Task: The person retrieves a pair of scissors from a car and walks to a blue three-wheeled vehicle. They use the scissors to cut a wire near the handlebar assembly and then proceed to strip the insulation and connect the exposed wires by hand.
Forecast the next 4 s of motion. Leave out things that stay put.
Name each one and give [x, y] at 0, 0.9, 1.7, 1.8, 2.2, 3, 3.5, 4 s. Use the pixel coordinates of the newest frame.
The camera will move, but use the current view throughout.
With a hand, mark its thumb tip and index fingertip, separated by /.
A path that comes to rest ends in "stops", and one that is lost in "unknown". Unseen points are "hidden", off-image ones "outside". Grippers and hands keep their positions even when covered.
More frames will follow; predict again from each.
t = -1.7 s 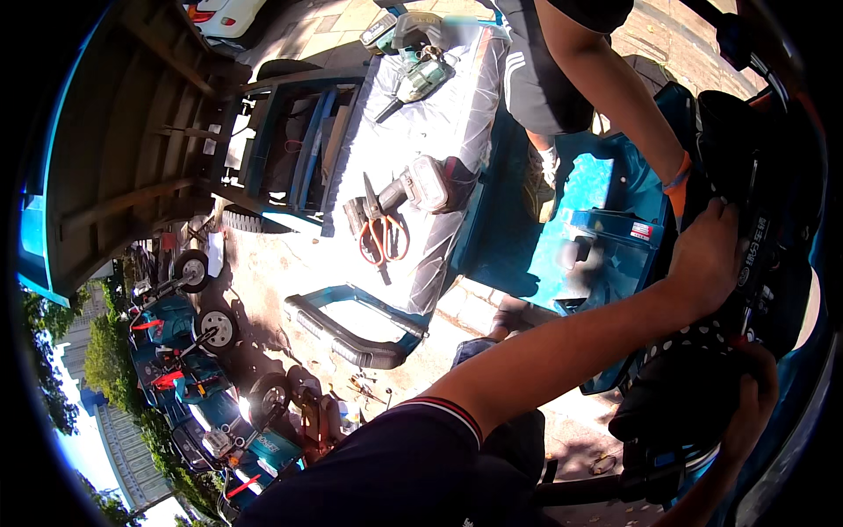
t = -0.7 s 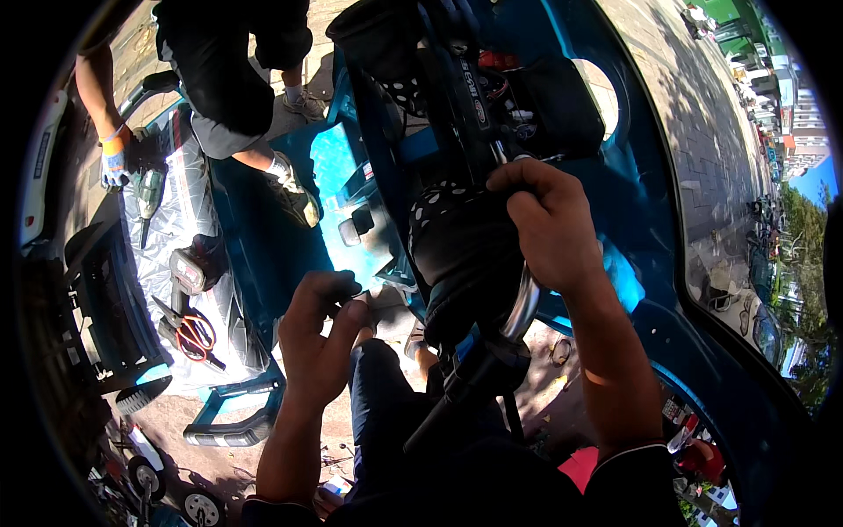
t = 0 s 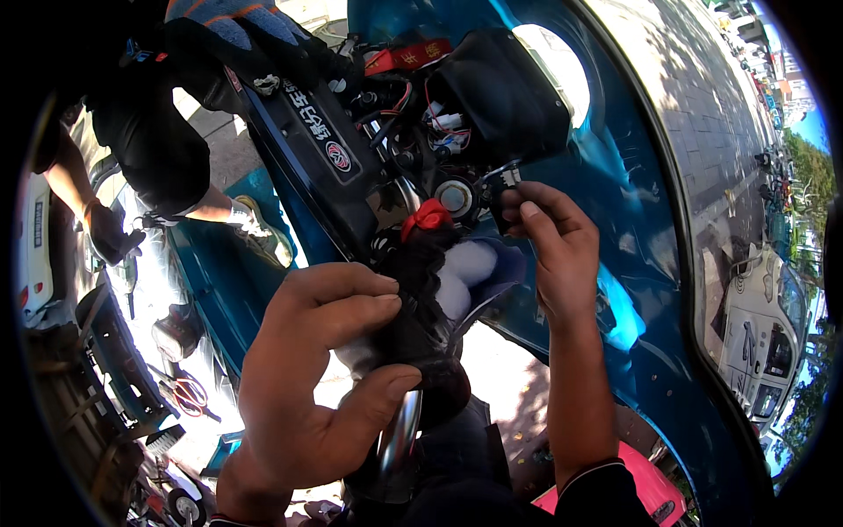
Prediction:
bundle of colored wires with white and red connectors: [445, 129] [435, 113] [443, 120] [447, 118] [447, 118] [459, 115] [453, 131] [466, 119]
black dashboard display panel: [311, 145] [311, 145] [311, 145] [311, 145] [367, 134] [410, 114] [379, 127] [379, 127]
left hand: [418, 387]/[385, 309] [471, 386]/[492, 337] [469, 389]/[495, 339] [468, 388]/[494, 338] [471, 387]/[488, 343] [469, 392]/[487, 345] [517, 351]/[512, 287] [501, 354]/[483, 246]
right hand: [528, 205]/[519, 184] [460, 171]/[452, 116] [482, 128]/[464, 109] [460, 149]/[449, 148] [417, 146]/[411, 157] [461, 157]/[472, 118] [465, 154]/[479, 113] [491, 130]/[487, 87]

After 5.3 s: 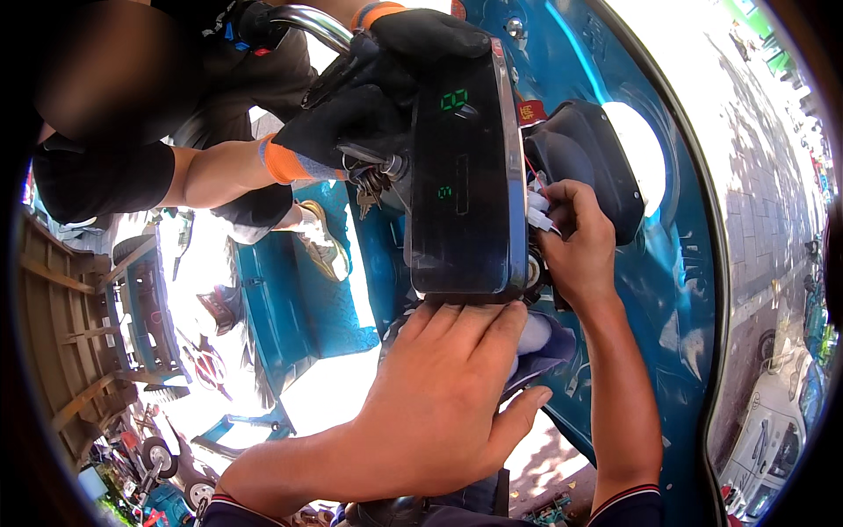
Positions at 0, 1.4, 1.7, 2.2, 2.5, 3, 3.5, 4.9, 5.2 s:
bundle of colored wires with white and red connectors: [539, 211] [532, 208] [528, 211] [533, 201] [529, 200] [514, 188] [509, 177] [535, 179] [523, 179]
black dashboard display panel: [465, 178] [460, 170] [457, 170] [390, 159] stops
left hand: [537, 394]/[510, 314] [531, 409]/[501, 284] [490, 383]/[504, 262] [513, 322]/[524, 242] [505, 305]/[508, 254] [501, 295]/[507, 256] [507, 263]/[515, 224] [512, 187]/[511, 193] [487, 203]/[491, 209]
right hand: [538, 220]/[549, 193] [545, 233]/[569, 189] [540, 252]/[561, 215] [541, 292]/[552, 280] [555, 236]/[558, 214] [544, 181]/[539, 162] [535, 176]/[534, 154] [564, 162]/[563, 143] [551, 207]/[550, 161]

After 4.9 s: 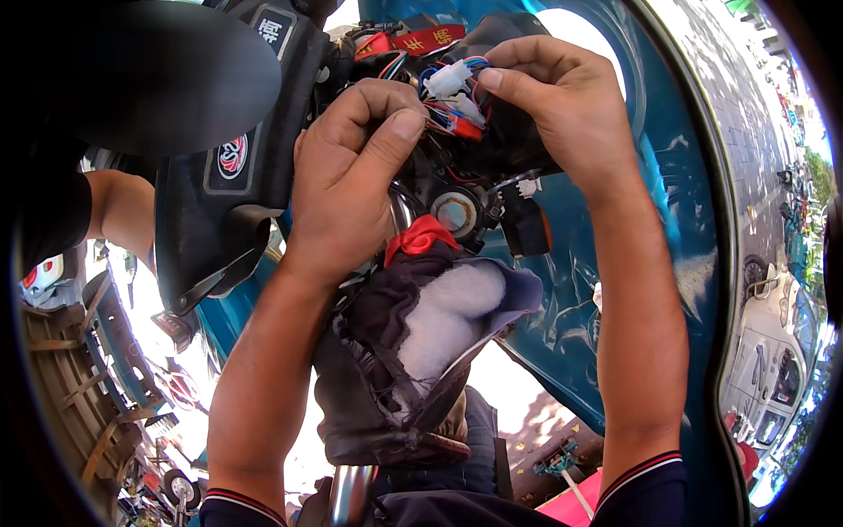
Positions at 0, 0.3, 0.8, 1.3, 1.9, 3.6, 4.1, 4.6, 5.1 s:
bundle of colored wires with white and red connectors: [452, 100] [436, 103] [432, 92] [444, 79] [456, 105] [482, 107] [503, 114] [526, 122] [519, 127]
black dashboard display panel: [240, 152] [240, 152] [240, 152] [240, 152] [240, 152] [240, 152] [288, 119] [287, 122] [292, 129]
left hand: [414, 110]/[417, 120] [385, 138]/[394, 145] [427, 160]/[416, 98] [430, 110]/[423, 77] [428, 141]/[420, 118] [385, 408]/[382, 351] [396, 383]/[334, 297] [412, 428]/[381, 354] outside
right hand: [488, 75]/[485, 55] [483, 135]/[471, 77] [443, 77]/[470, 55] [526, 77]/[528, 51] [484, 139]/[499, 96] [477, 144]/[489, 138] [498, 142]/[493, 143] [506, 144]/[497, 144] [493, 142]/[490, 142]

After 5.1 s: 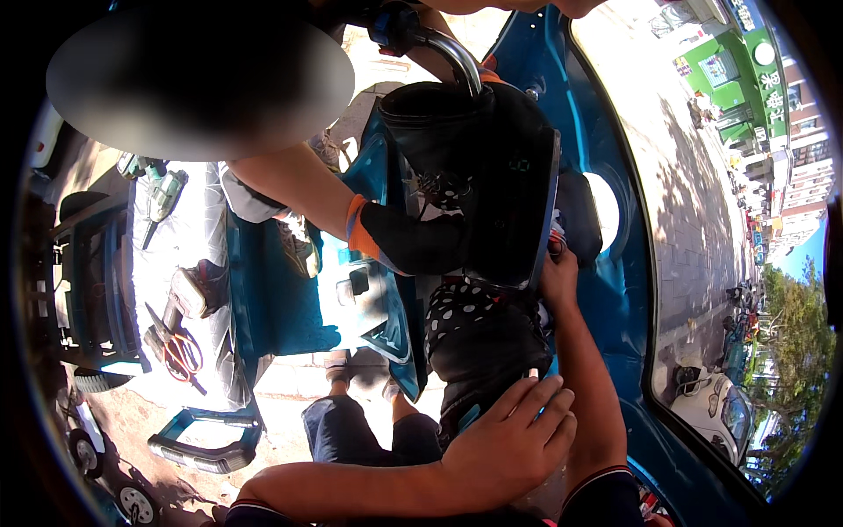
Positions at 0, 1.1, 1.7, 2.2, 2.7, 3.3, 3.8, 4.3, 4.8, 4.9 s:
bundle of colored wires with white and red connectors: [556, 237] hidden hidden [544, 224] [543, 218] [548, 218] [544, 230] stops
left hand: [557, 449]/[570, 416] [450, 478]/[441, 435] [449, 476]/[447, 442] [410, 426]/[416, 395] [564, 321]/[554, 291] [543, 270]/[536, 254] [546, 271]/[533, 247] [544, 272]/[534, 261] [549, 283]/[533, 282] [549, 284]/[533, 285]
right hand: [540, 242]/[535, 240] [555, 242]/[557, 238] [552, 242]/[551, 241] [538, 246]/[531, 247] [546, 250]/[541, 239] [553, 238]/[544, 233] [540, 261]/[536, 250] [555, 255]/[579, 233] [559, 253]/[561, 242] [558, 252]/[559, 242]

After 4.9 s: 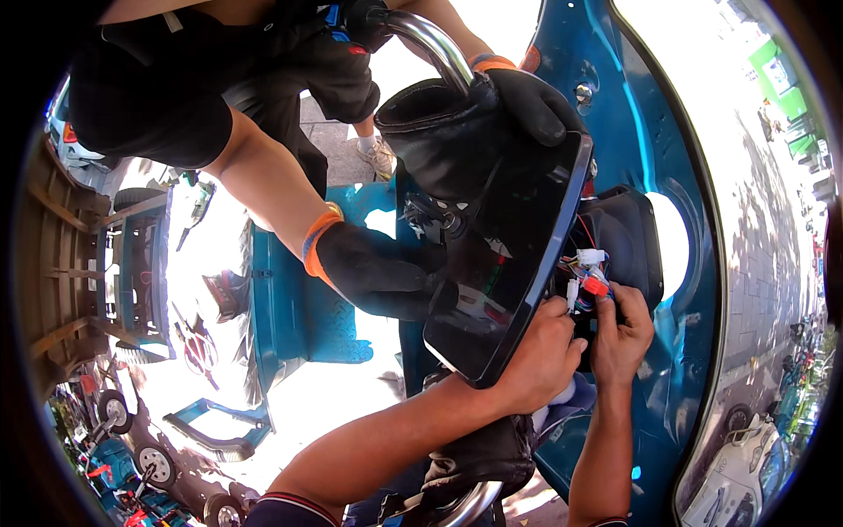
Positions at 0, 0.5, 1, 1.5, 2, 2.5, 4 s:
left hand: [580, 345]/[562, 342] [579, 333]/[565, 328] [557, 320]/[547, 260] [560, 322]/[545, 260] [562, 322]/[551, 265] stops
right hand: [605, 298]/[608, 285] [609, 285]/[607, 279] [613, 301]/[632, 278] [605, 290]/[624, 270] [590, 301]/[603, 297] [593, 301]/[603, 299] [584, 311]/[590, 306]

